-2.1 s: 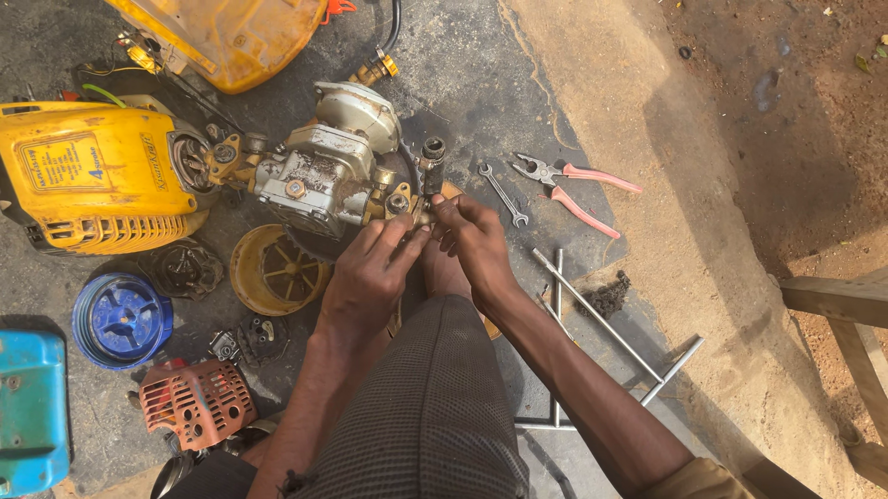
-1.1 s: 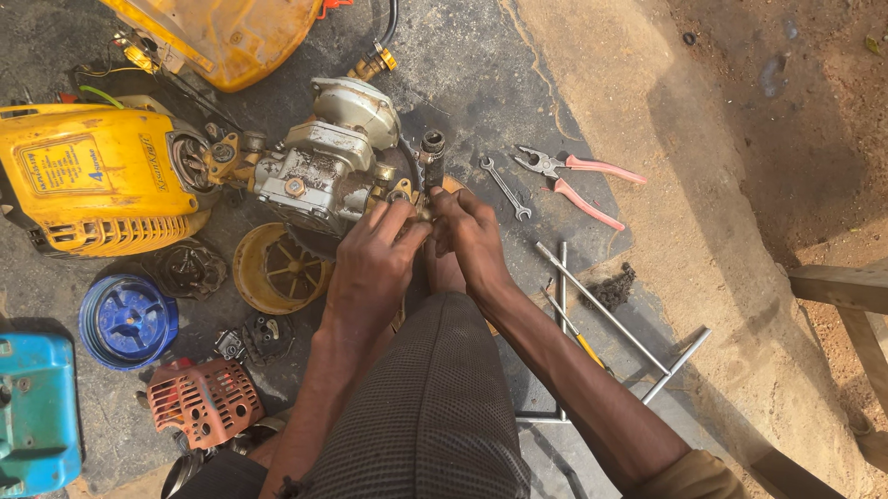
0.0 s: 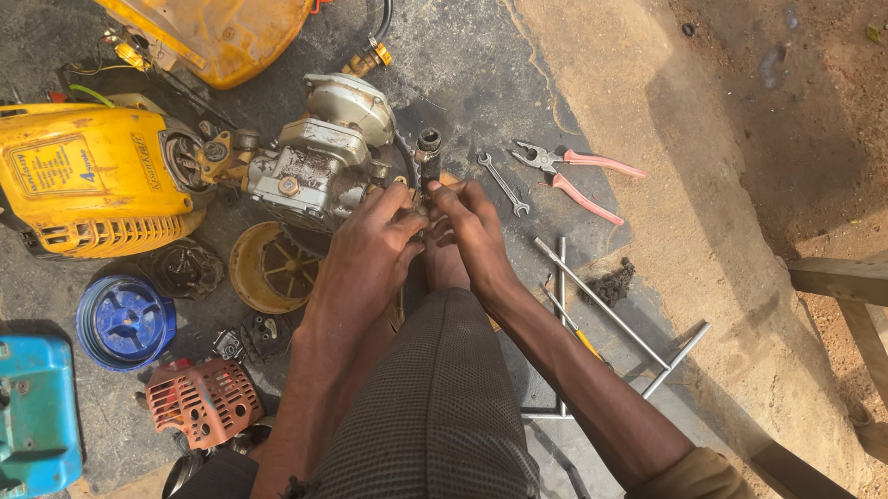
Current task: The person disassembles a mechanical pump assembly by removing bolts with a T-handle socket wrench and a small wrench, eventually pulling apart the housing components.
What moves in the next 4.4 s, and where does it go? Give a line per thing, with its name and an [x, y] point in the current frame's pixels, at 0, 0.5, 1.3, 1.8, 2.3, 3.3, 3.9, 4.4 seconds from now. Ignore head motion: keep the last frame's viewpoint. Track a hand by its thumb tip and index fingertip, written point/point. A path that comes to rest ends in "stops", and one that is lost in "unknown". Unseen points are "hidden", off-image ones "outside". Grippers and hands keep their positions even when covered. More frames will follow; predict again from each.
long dark bolt: hidden hidden hidden hidden hidden [418, 226] [421, 230] [457, 230]
left hand: [418, 247]/[426, 214] [418, 248]/[426, 215] [394, 234]/[376, 202] [319, 150]/[277, 110] [321, 146]/[286, 119] stops
right hand: [438, 197]/[438, 210] [440, 198]/[436, 209] [423, 232]/[426, 244] [418, 238]/[424, 254] [417, 235]/[416, 246] [425, 233]/[421, 236] [437, 235]/[433, 234] [486, 231]/[484, 241]

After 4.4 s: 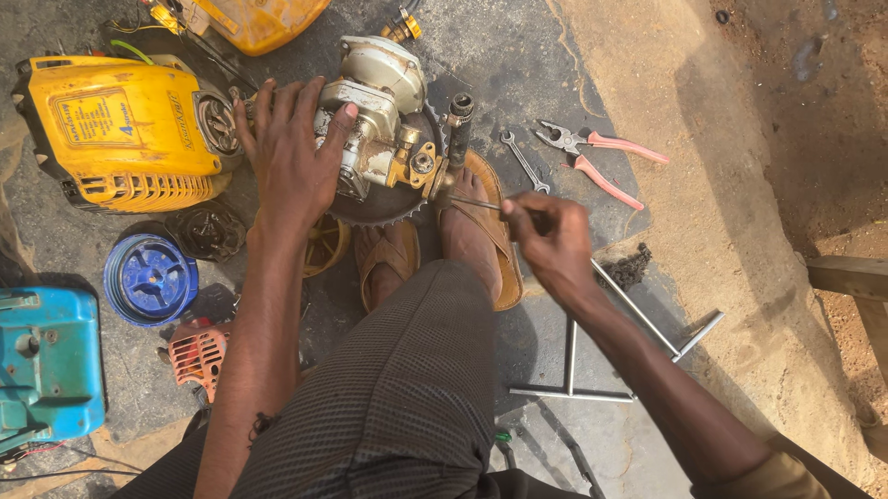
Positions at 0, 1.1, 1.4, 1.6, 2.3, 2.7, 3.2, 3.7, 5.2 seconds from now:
silver and brass pump assembly: [355, 134] [349, 133] [351, 133] [353, 130] [359, 128] [364, 131] [369, 126] [365, 134] [385, 163]
long dark bolt: [479, 204] [617, 369] [619, 403] [608, 422] hidden hidden [656, 331] stops
left hand: [354, 105]/[318, 78] [338, 109]/[305, 81] [343, 112]/[312, 83] [346, 110]/[316, 84] [347, 108]/[317, 77] [363, 92]/[327, 63] [383, 100]/[330, 52] [286, 186]/[289, 68] [343, 229]/[315, 171]
right hand: [507, 207]/[504, 217] [609, 338]/[600, 329] [597, 371]/[585, 362] [576, 398]/[563, 391] [618, 333]/[617, 306] [623, 342]/[631, 308] [616, 326]/[633, 272] [479, 214]/[480, 123] [511, 138]/[488, 93]

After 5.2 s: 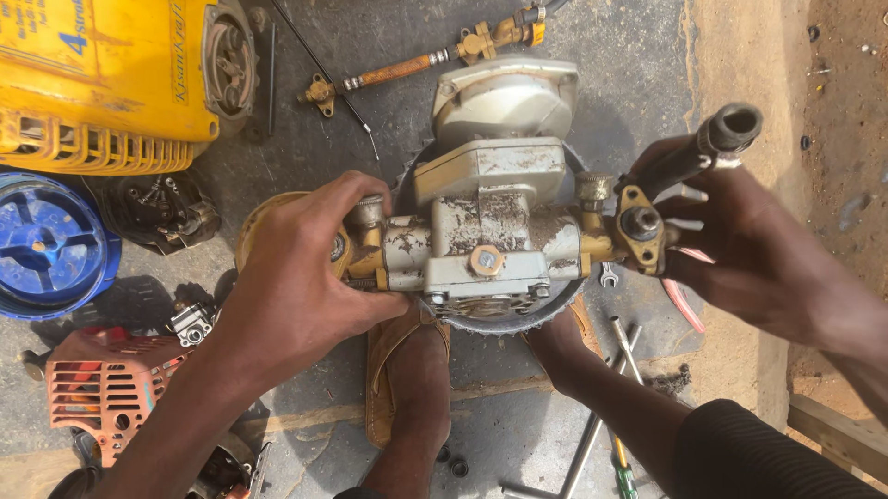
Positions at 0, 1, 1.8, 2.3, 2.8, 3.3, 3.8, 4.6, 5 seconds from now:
silver and brass pump assembly: [486, 226] [525, 243] [485, 213] [515, 215] [500, 219] [465, 158] [361, 145] [471, 204] [483, 202]
T-handle socket wrench: [634, 369] [634, 369] [634, 369] [634, 369] [634, 369] [634, 369] [634, 369] [613, 411] [667, 408]
left hand: [404, 303]/[388, 209] [534, 422]/[497, 343] [426, 212]/[425, 137] [462, 221]/[453, 163] [489, 327]/[478, 264] [469, 123]/[495, 77] [351, 160]/[392, 94] [471, 318]/[542, 155] [522, 268]/[568, 150]
right hand: [652, 247]/[636, 176] [601, 86]/[556, 34] [623, 238]/[619, 236] [623, 227]/[610, 222] [660, 197]/[629, 187] unknown

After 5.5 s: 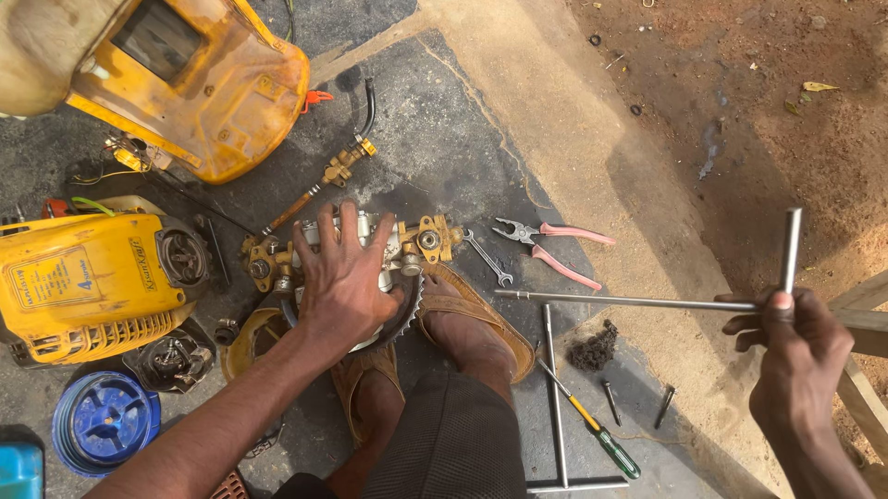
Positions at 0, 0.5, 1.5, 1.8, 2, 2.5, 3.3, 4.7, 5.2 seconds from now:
T-handle socket wrench: [666, 302] [648, 257] [641, 242] [637, 252] [633, 262] [641, 301] [633, 252] [653, 269] [638, 267]
left hand: [399, 294]/[384, 215] [399, 294]/[383, 216] [375, 297]/[383, 215] [368, 297]/[379, 213] [364, 296]/[379, 216] [367, 307]/[388, 223] [378, 303]/[393, 223] [388, 300]/[397, 218] [383, 293]/[396, 219]
right hand: [774, 297]/[754, 303] [761, 245]/[749, 250] [723, 234]/[729, 234] [724, 237]/[726, 242] [702, 252]/[708, 260] [704, 324]/[683, 308] [745, 251]/[721, 235] [730, 276]/[713, 276] [731, 257]/[730, 241]

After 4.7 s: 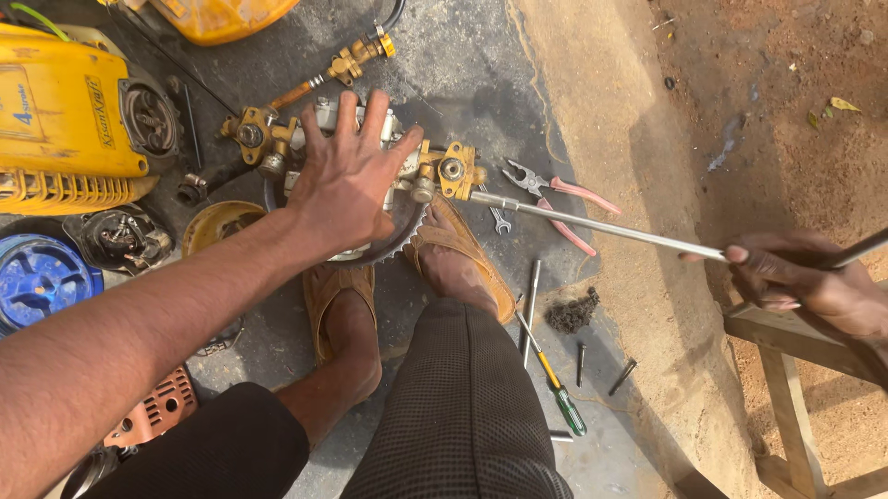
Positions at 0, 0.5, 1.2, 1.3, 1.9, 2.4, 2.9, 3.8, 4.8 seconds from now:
T-handle socket wrench: [666, 241] [645, 239] [687, 220] [681, 212] [667, 214] [660, 209] [628, 211] [636, 222] [650, 226]
left hand: [382, 219]/[410, 130] [378, 211]/[410, 131] [379, 210]/[414, 125] [378, 207]/[415, 124] [378, 212]/[407, 128] [368, 205]/[398, 132] [366, 200]/[398, 132] [370, 213]/[403, 129] [375, 207]/[404, 129]
right hand: [729, 265]/[711, 262] [731, 248]/[732, 234] [785, 225]/[801, 217] [779, 217]/[806, 213] [774, 195]/[776, 208] [849, 196]/[757, 200] [710, 211]/[711, 211] [708, 213]/[709, 220] [723, 232]/[726, 220]

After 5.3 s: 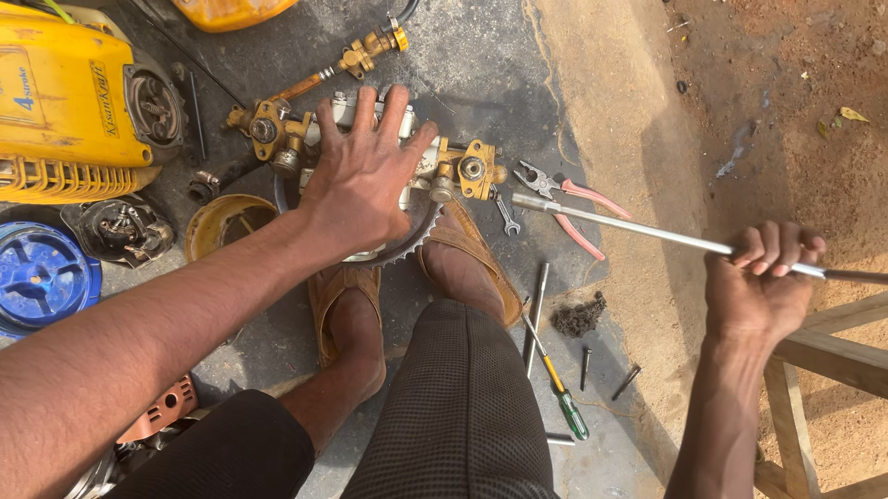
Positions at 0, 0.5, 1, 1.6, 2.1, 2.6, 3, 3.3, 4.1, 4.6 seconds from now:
T-handle socket wrench: [701, 244] [724, 202] [701, 173] [688, 179] [679, 173] [688, 184] [694, 187] [675, 194] [711, 176] [695, 168]
right hand: [813, 233]/[822, 250] [843, 196]/[847, 213] [800, 170]/[818, 149] [817, 180]/[818, 189] [822, 164]/[833, 186] [781, 181]/[769, 182] [880, 162]/[867, 134] [879, 205]/[843, 160] [868, 136]/[821, 158] [876, 163]/[844, 159]

